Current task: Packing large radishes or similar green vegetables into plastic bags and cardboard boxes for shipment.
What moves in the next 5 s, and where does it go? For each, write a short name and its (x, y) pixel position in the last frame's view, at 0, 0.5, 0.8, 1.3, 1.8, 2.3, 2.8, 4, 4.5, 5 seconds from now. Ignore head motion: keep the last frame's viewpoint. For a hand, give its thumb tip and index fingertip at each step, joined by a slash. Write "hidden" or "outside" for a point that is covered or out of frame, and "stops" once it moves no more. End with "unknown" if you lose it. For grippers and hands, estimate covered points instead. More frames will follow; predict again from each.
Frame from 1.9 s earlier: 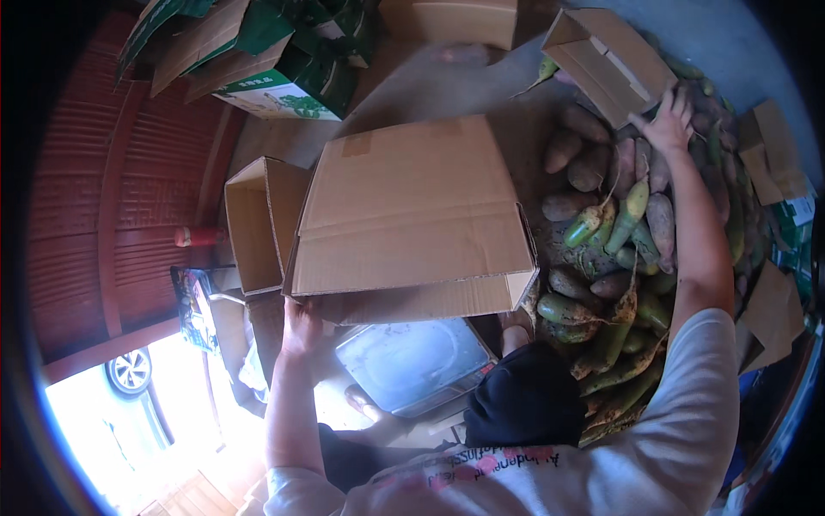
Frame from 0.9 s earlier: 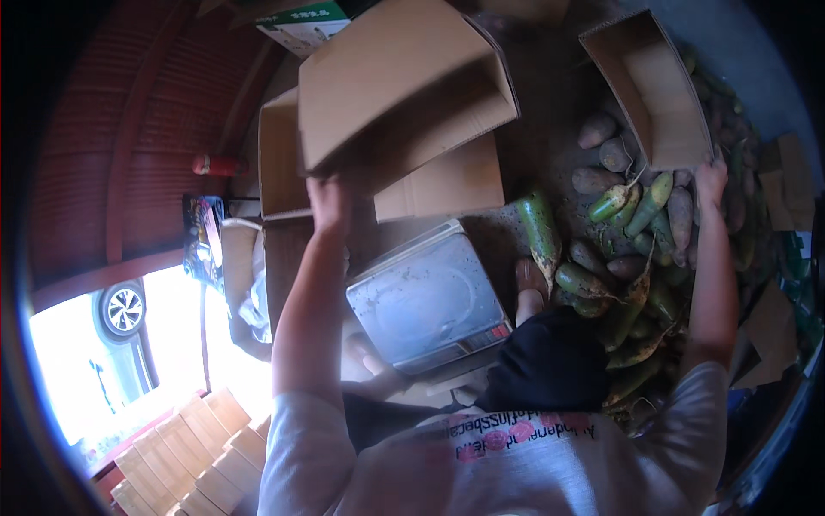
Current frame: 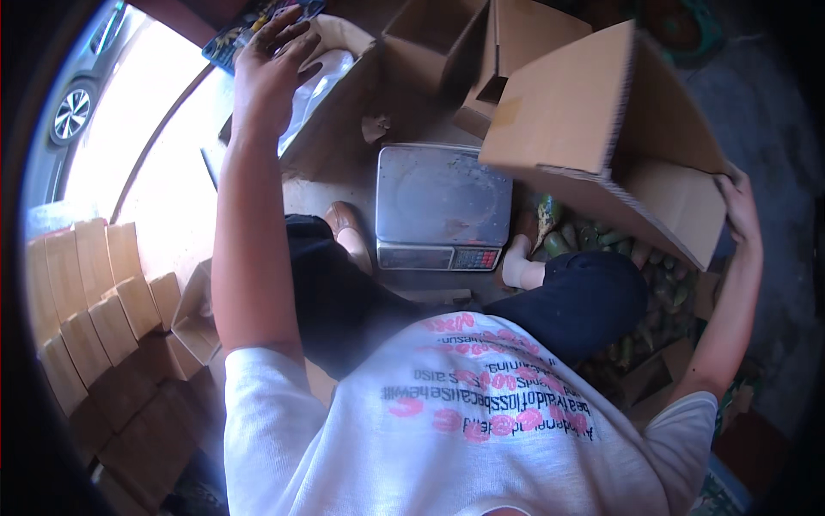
open brown cardboard box: (612, 142) (543, 141) (522, 167) (475, 207) stops
clear plastic bag: (316, 84) (316, 84) (316, 84) (316, 84) (316, 84) (285, 104) (279, 104) (278, 103) (143, 225) (206, 133)
left hand: (317, 32)/(308, 16) (252, 60)/(245, 42) (243, 67)/(239, 50) (167, 80)/(165, 68) (243, 126)/(243, 123) (312, 108)/(310, 110) (289, 113)/(289, 109) (303, 111)/(298, 94) (297, 118)/(282, 111) (154, 234)/(154, 193)
right hand: (718, 173)/(709, 159) (629, 138)/(623, 135) (609, 156)/(597, 144) (551, 186)/(536, 169) (542, 129)/(535, 104) (360, 57)/(353, 49) (306, 84)/(293, 86) (284, 66)/(263, 66) (122, 265)/(107, 267) (233, 55)/(238, 55)

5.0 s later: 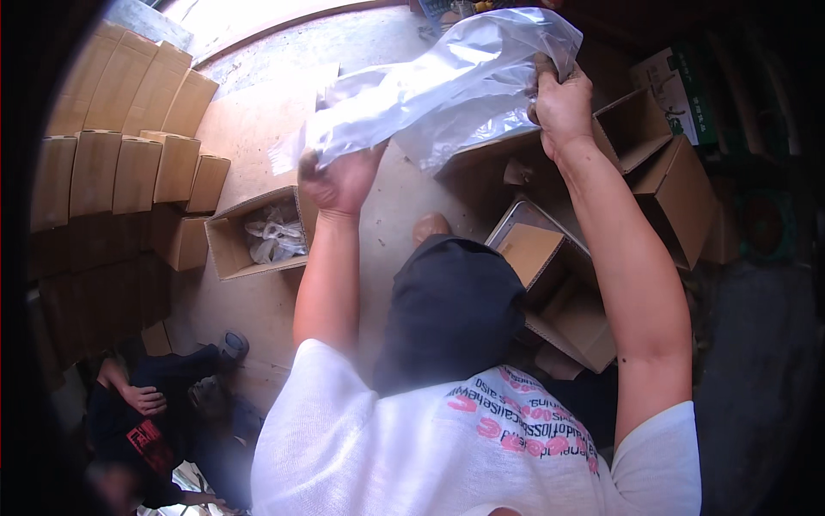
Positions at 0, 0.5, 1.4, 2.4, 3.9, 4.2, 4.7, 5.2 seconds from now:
clear plastic bag: (445, 88) (565, 92) (679, 175) (647, 166) (679, 241) (683, 280) (670, 349) (645, 366)
left hand: (310, 139)/(336, 91) (343, 98)/(354, 82) (600, 121)/(602, 97) (675, 120)/(679, 121) (738, 77)/(742, 86) (772, 226)/(769, 195) (645, 351)/(615, 274) (630, 317)/(629, 271)
right hand: (540, 53)/(538, 55) (687, 75)/(686, 68) (771, 159)/(763, 149) (648, 218)/(681, 211) (700, 321)/(704, 305) (686, 298)/(706, 284) (694, 373)/(697, 376) (683, 403)/(682, 401)

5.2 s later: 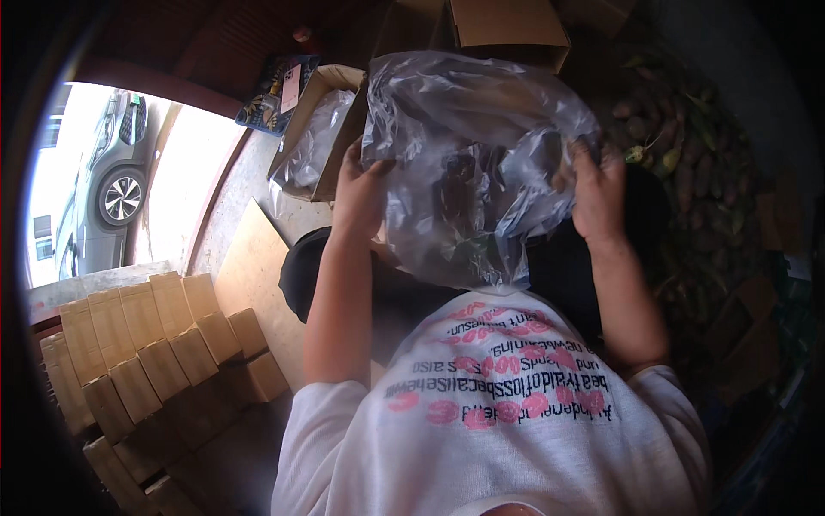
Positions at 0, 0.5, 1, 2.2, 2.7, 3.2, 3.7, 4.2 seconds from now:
open brown cardboard box: (470, 200) (470, 200) (470, 200) (470, 200) (469, 191) (484, 186) (456, 189) (460, 189)
clear plastic bag: (470, 161) (488, 169) (456, 151) (465, 177) (465, 181) (484, 182) (460, 192) (467, 198)
left hand: (390, 154)/(371, 135) (432, 179)/(431, 164) (358, 168)/(371, 159) (369, 204)/(382, 196) (378, 181)/(393, 173) (391, 168)/(388, 171) (421, 158)/(429, 146) (426, 165)/(433, 148)
right hand: (563, 138)/(560, 137) (542, 125)/(548, 103) (571, 131)/(555, 131) (575, 192)/(572, 178) (568, 175)/(561, 167) (562, 160)/(560, 159) (456, 198)/(450, 193) (443, 205)/(432, 184)

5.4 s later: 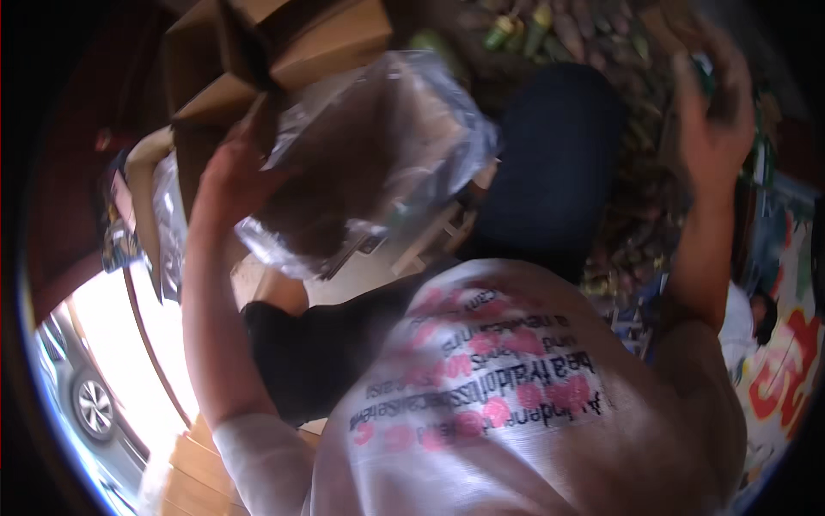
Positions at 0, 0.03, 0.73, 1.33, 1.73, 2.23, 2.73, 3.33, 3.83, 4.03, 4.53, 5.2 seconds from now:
open brown cardboard box: (367, 165) (375, 160) (302, 180) (291, 162) (293, 161) (294, 162) (329, 155) (291, 160) (297, 170) (289, 173) (282, 181) (284, 187)
clear plastic bag: (367, 165) (375, 159) (312, 174) (302, 160) (304, 159) (307, 159) (341, 152) (302, 157) (308, 168) (301, 170) (295, 175) (294, 187)
long purple radish: hidden hidden (629, 208) (629, 208) (629, 208) (629, 208) (627, 209) (628, 258) hidden hidden hidden hidden
left hand: (294, 157)/(270, 98) (293, 149)/(268, 82) (277, 177)/(254, 143) (294, 167)/(253, 131) (300, 166)/(259, 129) (301, 174)/(270, 128) (324, 168)/(296, 107) (291, 177)/(258, 129) (299, 190)/(269, 135) (290, 200)/(260, 141) (288, 186)/(256, 133) (303, 164)/(271, 118)
right hand: (666, 74)/(675, 33) (708, 62)/(719, 32) (577, 219)/(585, 218) (567, 226)/(586, 220) (592, 259)/(606, 246) (559, 276)/(569, 277) (633, 209)/(635, 194) (619, 253)/(624, 268) (628, 204)/(646, 194) (635, 187)/(653, 192) (646, 196)/(660, 209) (595, 225)/(598, 197)

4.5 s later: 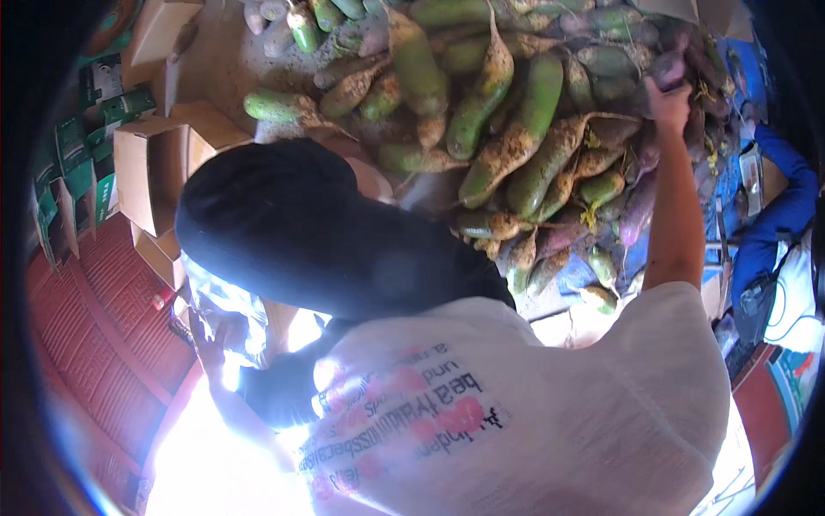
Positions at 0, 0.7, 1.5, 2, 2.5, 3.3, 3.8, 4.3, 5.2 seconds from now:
open brown cardboard box: (226, 316) (239, 331) (230, 325) (230, 321) (230, 324) (234, 317) (228, 319) (230, 324) (232, 316)
clear plastic bag: (228, 310) (243, 330) (235, 323) (234, 319) (234, 322) (239, 315) (233, 317) (235, 322) (236, 315)
long muddy green radish: (545, 165) (541, 178) (555, 190) stops
dark purple radish: (614, 130) (614, 130) (614, 130) (631, 123) (636, 131) hidden hidden hidden hidden
thick green radish: hidden hidden hidden hidden hidden hidden (634, 144) (634, 144) (635, 128)
left hand: (224, 325)/(195, 307) (222, 309)/(195, 295) (223, 309)/(196, 296) (225, 307)/(200, 299) (228, 310)/(200, 302) (224, 309)/(198, 299) (220, 308)/(192, 301) (217, 311)/(192, 302) (200, 341)/(170, 336)
right hand: (644, 75)/(681, 84) (577, 156)/(561, 115) (586, 174)/(601, 146) (611, 139)/(601, 123) (622, 175)/(618, 167) (631, 143)/(655, 109) (665, 183)/(699, 202) (656, 169)/(678, 157) (615, 144)/(629, 150)

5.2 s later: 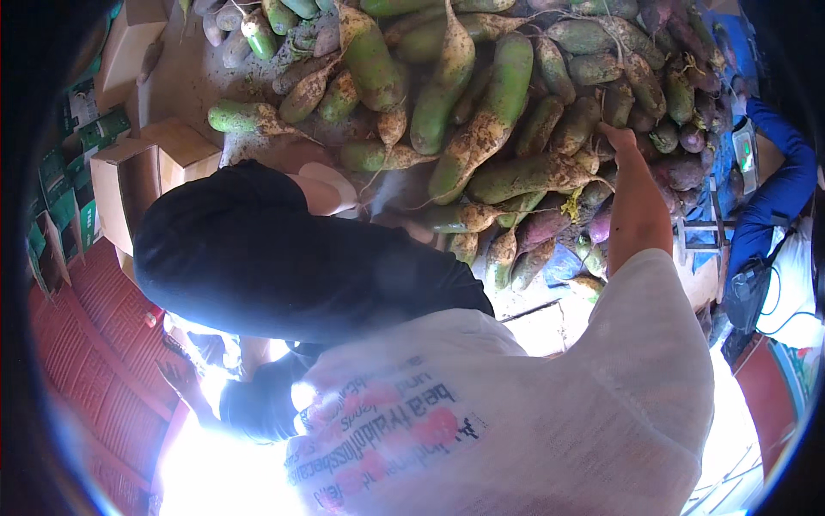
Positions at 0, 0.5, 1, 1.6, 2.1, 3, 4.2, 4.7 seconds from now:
thick green radish: (617, 106) (605, 131) (442, 45) (416, 62) stops
stubby green radish: (643, 84) (643, 84) (643, 84) (666, 80) (634, 79) (485, 88) stops
small green radish: (584, 164) (584, 164) (584, 164) (584, 164) (584, 164) (584, 164) (600, 172) (670, 190)
left hand: (187, 359)/(160, 357) (177, 329)/(150, 323) (178, 324)/(160, 315) (187, 353)/(176, 345) (186, 392)/(177, 392) (167, 353)/(155, 347) (174, 355)/(172, 344) (159, 349)/(148, 341)
right hand: (598, 124)/(613, 130) (599, 184)/(604, 159) (437, 96)/(474, 72) (660, 91)/(682, 79) (620, 98)/(650, 96) (626, 161)/(649, 145) (588, 153)/(605, 151) (642, 169)/(665, 161)

